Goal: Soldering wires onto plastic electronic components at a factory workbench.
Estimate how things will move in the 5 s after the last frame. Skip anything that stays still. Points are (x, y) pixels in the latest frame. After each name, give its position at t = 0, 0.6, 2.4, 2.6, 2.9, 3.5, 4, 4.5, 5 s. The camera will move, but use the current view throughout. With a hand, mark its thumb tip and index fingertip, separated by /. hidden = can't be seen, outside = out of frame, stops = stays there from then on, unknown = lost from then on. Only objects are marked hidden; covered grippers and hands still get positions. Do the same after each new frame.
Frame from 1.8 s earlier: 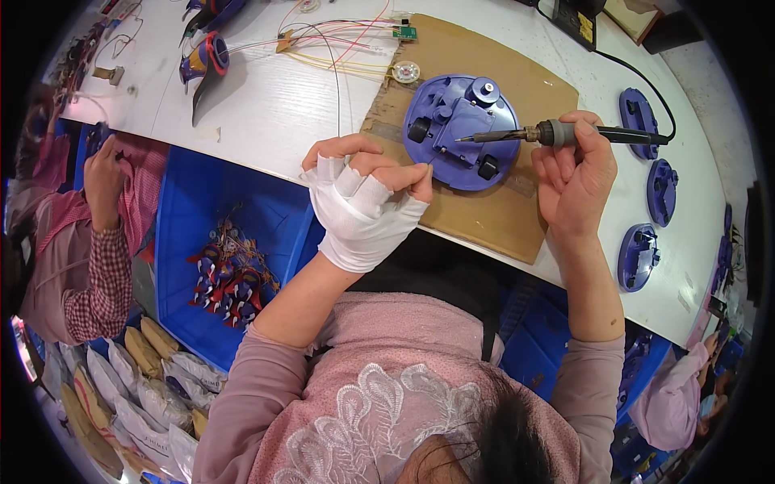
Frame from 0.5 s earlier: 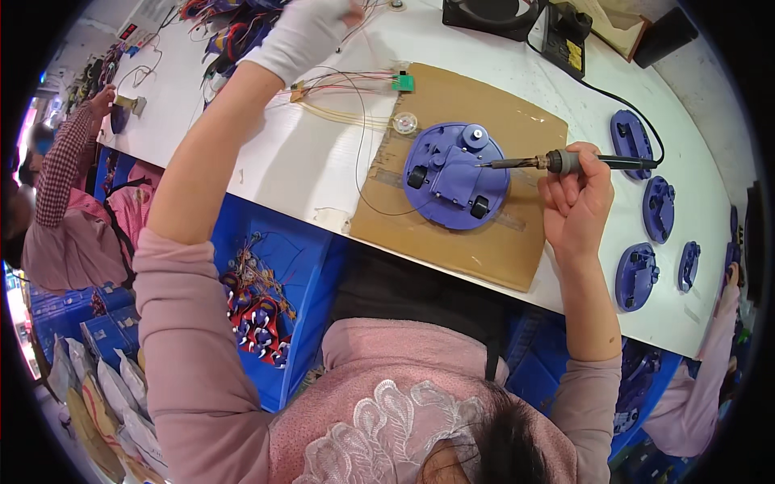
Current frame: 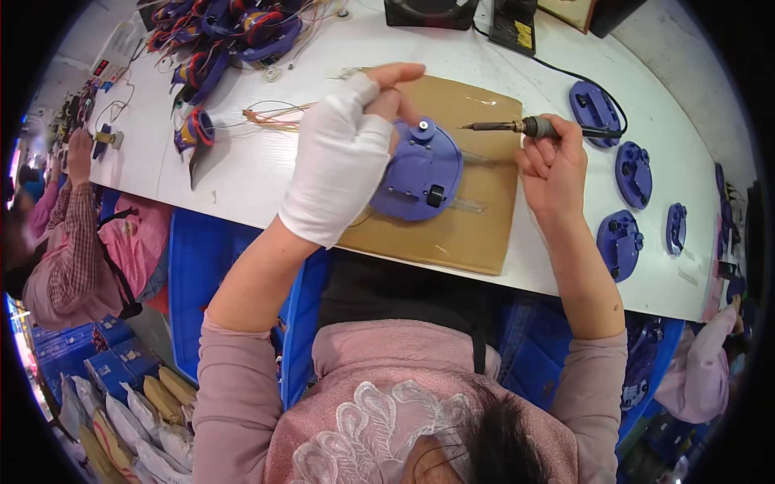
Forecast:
soldering iron: (538, 127) (532, 136) (516, 138) (516, 138) (515, 138) (522, 135) (538, 131) stops
round purple plastic base: (415, 169) (415, 169) (415, 169) (415, 169) (415, 169) (415, 169) (421, 168) (334, 130) (312, 130)
left hand: (403, 94)/(419, 99) (421, 85)/(431, 73) (407, 170)/(406, 168) (408, 169)/(406, 168) (409, 168)/(406, 169) (408, 168)/(405, 167) (431, 199)/(415, 124) (314, 151)/(289, 131) (202, 118)/(167, 124)
right hand: (555, 116)/(543, 124) (551, 126)/(540, 136) (538, 124)/(521, 130) unknown

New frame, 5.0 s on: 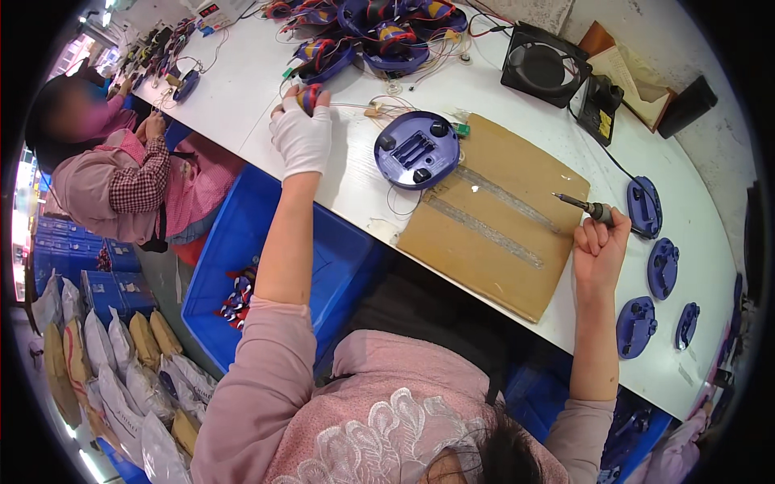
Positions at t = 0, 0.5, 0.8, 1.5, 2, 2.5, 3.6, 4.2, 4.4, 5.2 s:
soldering iron: (601, 213) (603, 215) (598, 217) (615, 170) (654, 166) (606, 199) (599, 203) stops
round purple plastic base: (417, 150) (406, 147) (262, 115) (284, 51) stops
round purple plastic base: (636, 327) (636, 327) (636, 327) (636, 327) (582, 281) (480, 213) stops
red and blue toy part with wires: (309, 99) (396, 131) (256, 108) (264, 48) stops
red and blue toy part with wires: hidden hidden hidden hidden hidden hidden (252, 304) (159, 244) (196, 101) (268, 122)
left hand: (324, 98)/(287, 88) (423, 169)/(396, 114) (292, 110)/(243, 96) (554, 254)/(557, 230) (611, 344)/(635, 313) (439, 214)/(400, 159) (270, 309)/(257, 301) (121, 274)/(156, 202) (105, 142)/(203, 33) (406, 110)/(404, 93)
right hand: (615, 208)/(607, 213) (616, 210)/(609, 218) (612, 211)/(605, 216) (632, 165)/(624, 177) (670, 167)/(664, 187) (619, 195)/(611, 205) (614, 195)/(609, 211) stops

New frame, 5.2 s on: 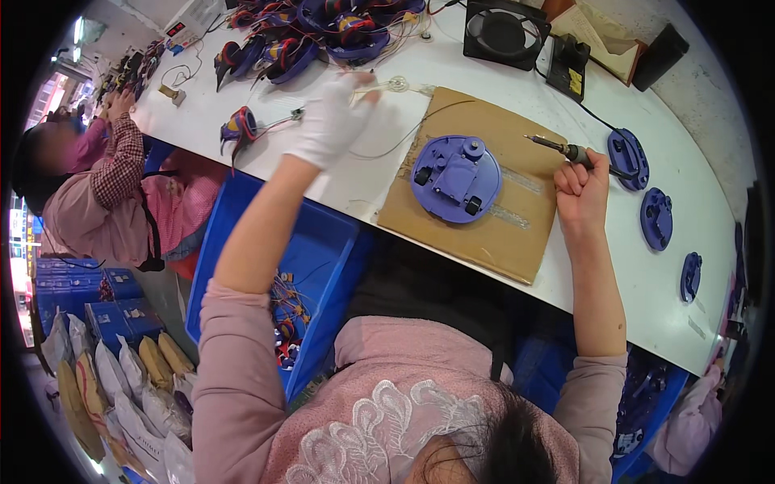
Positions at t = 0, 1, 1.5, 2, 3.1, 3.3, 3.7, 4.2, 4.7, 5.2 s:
soldering iron: (578, 154) (528, 174) (518, 178) (515, 180) (527, 175) (534, 175) (546, 171) (563, 168) (558, 165) (548, 167)
left hand: (371, 95)/(368, 79) (415, 202)/(407, 193) (421, 206)/(417, 204) (423, 209)/(418, 208) (420, 207)/(418, 204) (387, 163)/(380, 153) (371, 138)/(354, 126) (386, 136)/(370, 143) (358, 82)/(349, 83) (452, 167)/(450, 160)
right hand: (588, 149)/(587, 163) (549, 158)/(535, 162) (539, 164)/(525, 167) (537, 164)/(523, 165) (548, 160)/(534, 163) (556, 161)/(543, 163) (568, 158)/(555, 164) (582, 156)/(567, 161) (576, 155)/(562, 159) (567, 155)/(554, 158)

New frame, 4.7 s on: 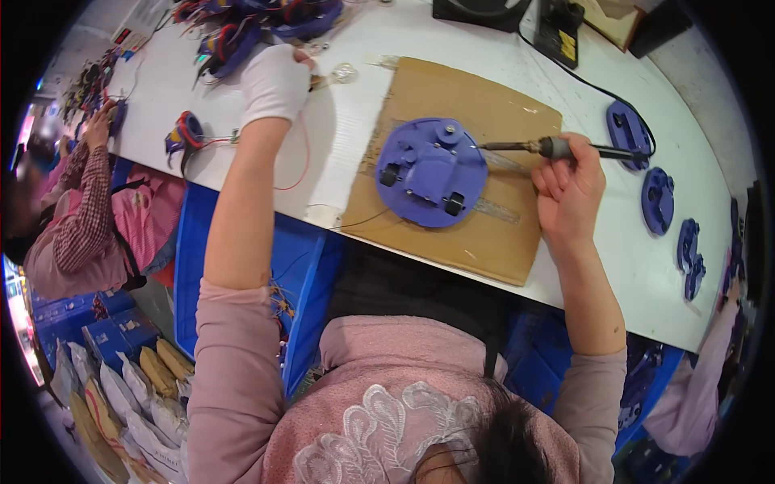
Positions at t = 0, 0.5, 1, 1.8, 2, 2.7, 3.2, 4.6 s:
red and blue toy part with wires: (185, 136) (185, 136) (185, 136) (185, 136) (185, 136) (185, 136) (185, 136) (186, 118)
left hand: (312, 62)/(303, 64) (427, 159)/(424, 150) (430, 167)/(422, 164) (432, 168)/(426, 167) unknown

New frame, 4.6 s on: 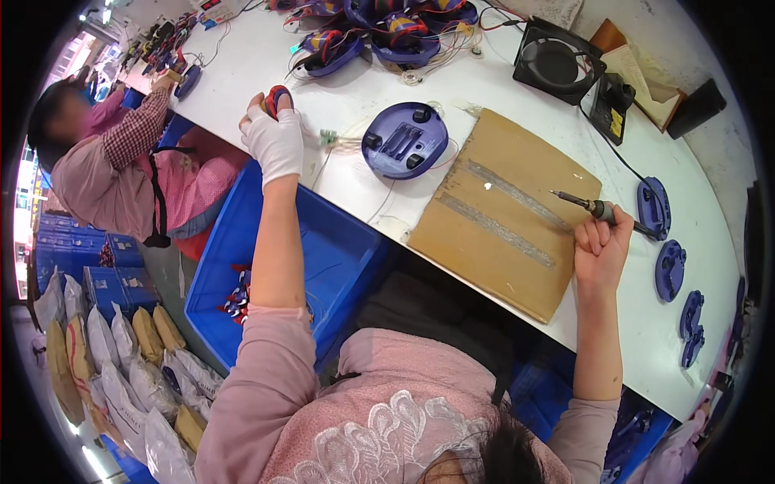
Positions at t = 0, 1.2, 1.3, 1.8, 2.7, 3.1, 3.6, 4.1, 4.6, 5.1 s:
soldering iron: (603, 211) (603, 194) (604, 185) (660, 178) (616, 207) (623, 204) (621, 206) (629, 197) (627, 196) (617, 203)
round purple plastic base: (653, 208) (653, 208) (653, 208) (662, 235) (490, 216) (527, 233) (516, 211) stops
red and blue toy part with wires: (276, 102) (283, 45) stops
red and blue toy part with wires: hidden hidden hidden hidden hidden hidden hidden (298, 349) (298, 346) (195, 303)
left hand: (291, 100)/(259, 97) (407, 71)/(410, 67) (458, 108)/(461, 105) (632, 237)/(643, 200) (480, 261)/(483, 166) (492, 268)/(519, 178) (503, 228)/(479, 160) (290, 309)/(282, 306) (313, 341)/(303, 329) (174, 306)/(206, 261)
right hand: (618, 205)/(608, 209) (620, 190)/(610, 196) (619, 180)/(609, 186) (674, 175)/(667, 192) (629, 202)/(621, 209) (635, 201)/(628, 206) (632, 203)/(626, 216) (635, 197)/(637, 213) (634, 196)/(633, 210) (625, 199)/(621, 214)

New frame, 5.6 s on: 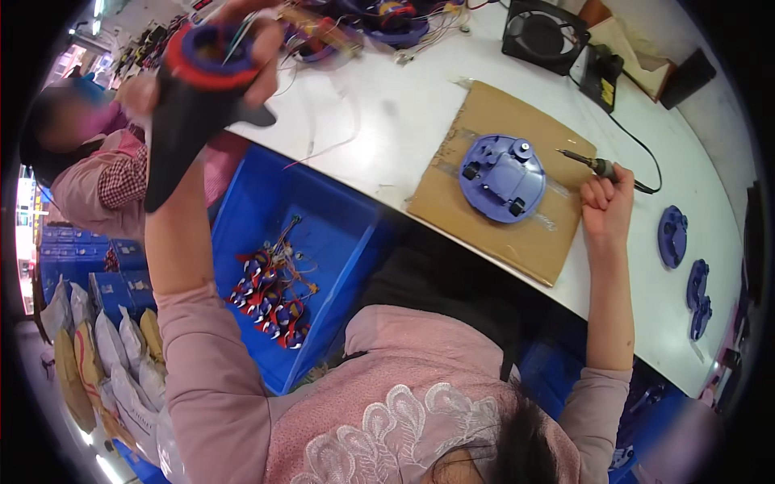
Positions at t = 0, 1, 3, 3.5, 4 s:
soldering iron: (604, 168) (598, 170) (588, 173) (590, 173) hidden
red and blue toy part with wires: (206, 79) (287, 105) stops
left hand: (142, 102)/outside (375, 174)/(383, 166) (506, 172)/(507, 170) (508, 171)/(507, 169) (503, 170)/(502, 163)
right hand: (615, 162)/(612, 176) (614, 164)/(601, 166) (605, 165)/(592, 166) (608, 165)/(592, 166) unknown

